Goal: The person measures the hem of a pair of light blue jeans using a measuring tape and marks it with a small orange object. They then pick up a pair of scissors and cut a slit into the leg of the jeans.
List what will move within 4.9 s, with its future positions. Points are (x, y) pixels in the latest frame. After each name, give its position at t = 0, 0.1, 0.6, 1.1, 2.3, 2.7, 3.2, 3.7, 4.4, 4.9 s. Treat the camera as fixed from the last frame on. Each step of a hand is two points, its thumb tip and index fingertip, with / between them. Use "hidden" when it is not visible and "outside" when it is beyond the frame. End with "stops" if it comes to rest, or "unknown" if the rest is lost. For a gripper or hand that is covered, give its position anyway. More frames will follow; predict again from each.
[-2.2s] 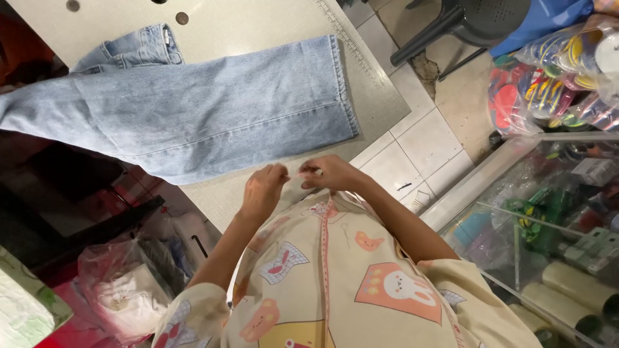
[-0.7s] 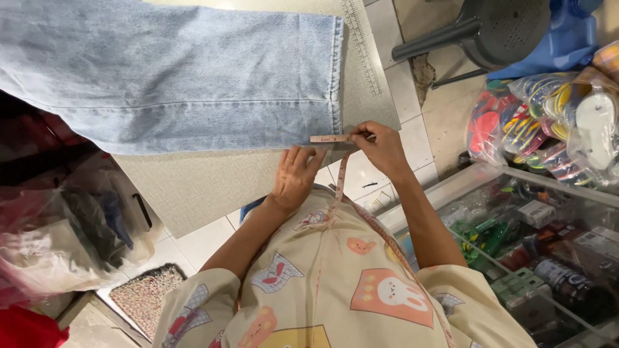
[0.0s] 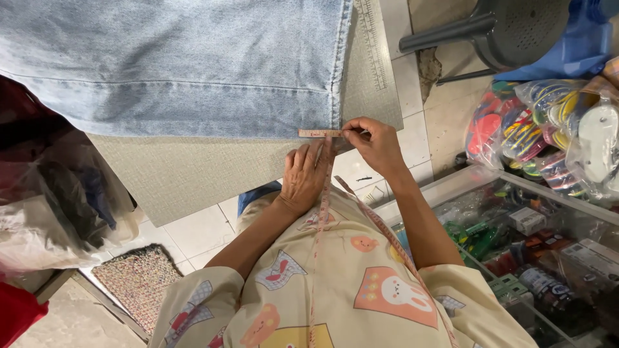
pink measuring tape: (327, 174) (326, 174) (327, 177) (326, 182) (327, 182) (329, 182) (329, 181) (328, 184) (324, 188) (324, 192)
orange tailor's chalk: hidden hidden hidden hidden (339, 121) (322, 125) (323, 125) (309, 126) (309, 118) (327, 127)
right hand: (345, 132)/(344, 130) (346, 133)/(345, 130) (344, 133)/(343, 128) (344, 132)/(342, 128) (332, 124)/(335, 113) (314, 127)/(315, 119) (315, 126)/(315, 121) (301, 127)/(301, 122) (304, 117)/(304, 112) (316, 126)/(318, 121)

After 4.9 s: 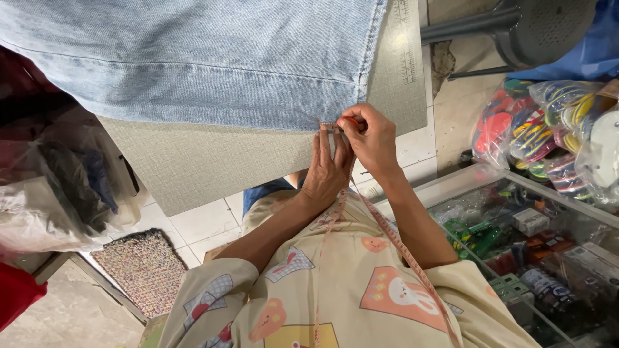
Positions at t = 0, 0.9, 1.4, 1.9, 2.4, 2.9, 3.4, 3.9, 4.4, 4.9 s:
pink measuring tape: (345, 189) (347, 182) (344, 180) (342, 182) (356, 175) (355, 173) (349, 172) (350, 172) (345, 165) (337, 152)
orange tailor's chalk: (352, 122) (350, 111) (390, 125) hidden hidden hidden hidden hidden hidden hidden
left hand: (347, 155)/(348, 134) (353, 153)/(352, 132) (344, 151)/(355, 130) (346, 151)/(354, 131) (339, 153)/(348, 134) (338, 151)/(352, 131) (353, 152)/(361, 129) (350, 151)/(361, 129) (346, 141)/(351, 118) (331, 109)/(345, 96)
right hand: (341, 121)/(343, 115) (350, 109)/(353, 104) (365, 130)/(374, 122) (362, 130)/(366, 125) (383, 134)/(383, 132) (381, 133)/(381, 131) (379, 129)/(379, 127) (364, 125)/(368, 122) (374, 106)/(375, 104) (375, 81)/(376, 79)

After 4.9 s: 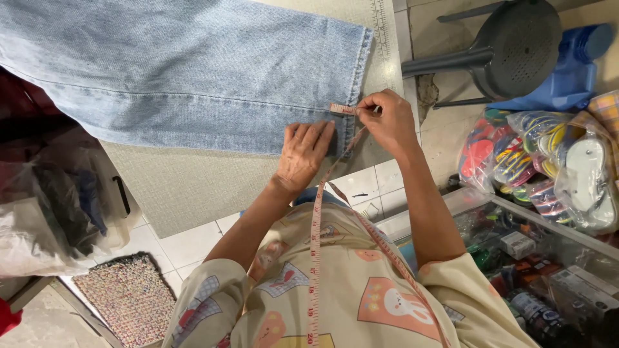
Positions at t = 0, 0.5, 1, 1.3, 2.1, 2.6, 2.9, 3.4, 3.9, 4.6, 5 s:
pink measuring tape: (327, 176) (333, 182) (334, 183) (334, 184) (329, 187) (328, 185) (325, 185) (326, 178) (320, 147) (326, 136) (325, 130)
orange tailor's chalk: hidden hidden (391, 100) (353, 97) (337, 102) (382, 94) (385, 107) (376, 112) (398, 66) (393, 47) (391, 47)
left hand: (320, 136)/(333, 124) (342, 136)/(344, 112) (348, 137)/(344, 111) (349, 138)/(344, 112) (350, 138)/(342, 119) (349, 139)/(345, 112) (347, 139)/(345, 112) (343, 134)/(346, 110) (327, 98)/(338, 82) (359, 81)/(362, 57) (353, 73)/(357, 48)
right hand: (361, 111)/(362, 109) (360, 109)/(359, 110) (370, 88)/(374, 88) (350, 98)/(351, 92) (334, 99)/(338, 97) (384, 77)/(379, 83) (356, 110)/(361, 99) (353, 111)/(358, 110) (375, 70)/(374, 68) (371, 51)/(371, 51) (372, 50)/(372, 51)

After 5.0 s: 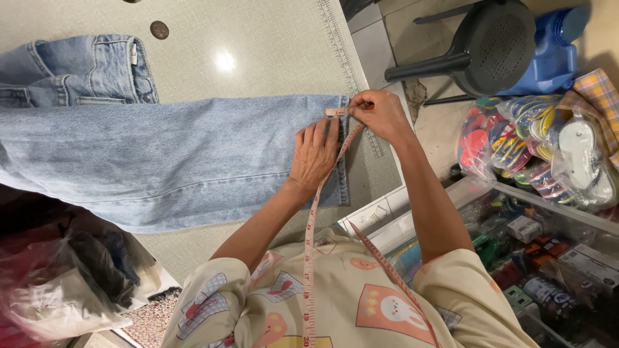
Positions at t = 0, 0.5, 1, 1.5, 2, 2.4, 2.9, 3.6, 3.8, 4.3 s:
pink measuring tape: (320, 186) (321, 185) (321, 186) (320, 189) (319, 188) (317, 193) (313, 229) (305, 306) (230, 192) (230, 192)
orange tailor's chalk: (367, 105) (367, 105) (382, 94) (334, 103) (331, 105) (347, 92) (332, 190) (315, 302) (288, 316) outside
left hand: (336, 137)/(336, 117) (340, 139)/(338, 115) (342, 139)/(336, 116) (342, 138)/(336, 117) (342, 139)/(336, 120) (341, 138)/(336, 116) (293, 196)/(303, 180) (260, 323)/(256, 312) (273, 336)/(268, 327) outside
right hand: (350, 111)/(350, 110) (351, 111)/(350, 110) (367, 92)/(366, 92) (332, 106)/(335, 97) (325, 105)/(328, 103) (347, 90)/(351, 86) (319, 228)/(316, 225) (316, 280)/(307, 279) (292, 290)/(284, 281) outside

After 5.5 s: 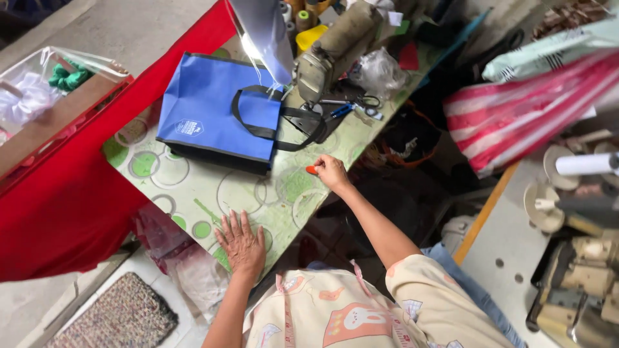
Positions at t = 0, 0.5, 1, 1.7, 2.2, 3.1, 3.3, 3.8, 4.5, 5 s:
black-handled scissors: (356, 102) (356, 102) (358, 100) (384, 170) (346, 322) outside outside outside outside outside
left hand: (263, 227)/(243, 212) (258, 223)/(242, 207) (258, 220)/(244, 204) (258, 223)/(244, 207) (258, 221)/(243, 205) (264, 256)/(249, 243) outside outside outside outside
right hand: (316, 168)/(315, 166) (368, 108)/(364, 104) (376, 105)/(370, 105) (377, 186)/(381, 189) (328, 347)/outside outside outside outside outside outside

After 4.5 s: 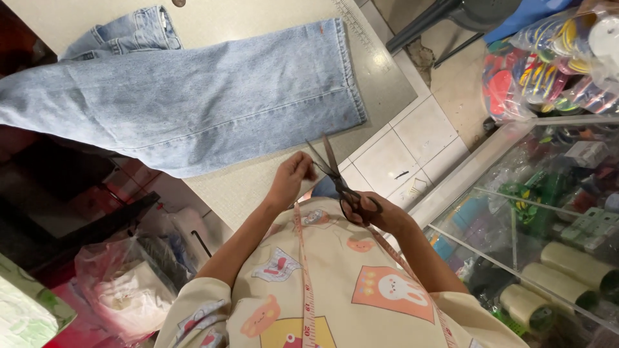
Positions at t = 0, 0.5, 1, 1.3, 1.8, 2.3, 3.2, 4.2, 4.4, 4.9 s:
black-handled scissors: (339, 184) (359, 187) (318, 124) (305, 112) stops
left hand: (307, 158)/(313, 167) (240, 117)/(237, 127) (288, 151)/(292, 146) (297, 157)/(299, 153) (424, 107)/(429, 105) (489, 66)/(481, 65) outside (375, 41)/(365, 42) (379, 51)/(369, 51) (427, 189)/(417, 187)
right hand: (360, 197)/(347, 211) (379, 207)/(375, 207) (332, 150)/(329, 139) (323, 152)/(320, 128) (437, 124)/(427, 121) (478, 82)/(478, 79) outside outside outside (380, 34)/(371, 38)

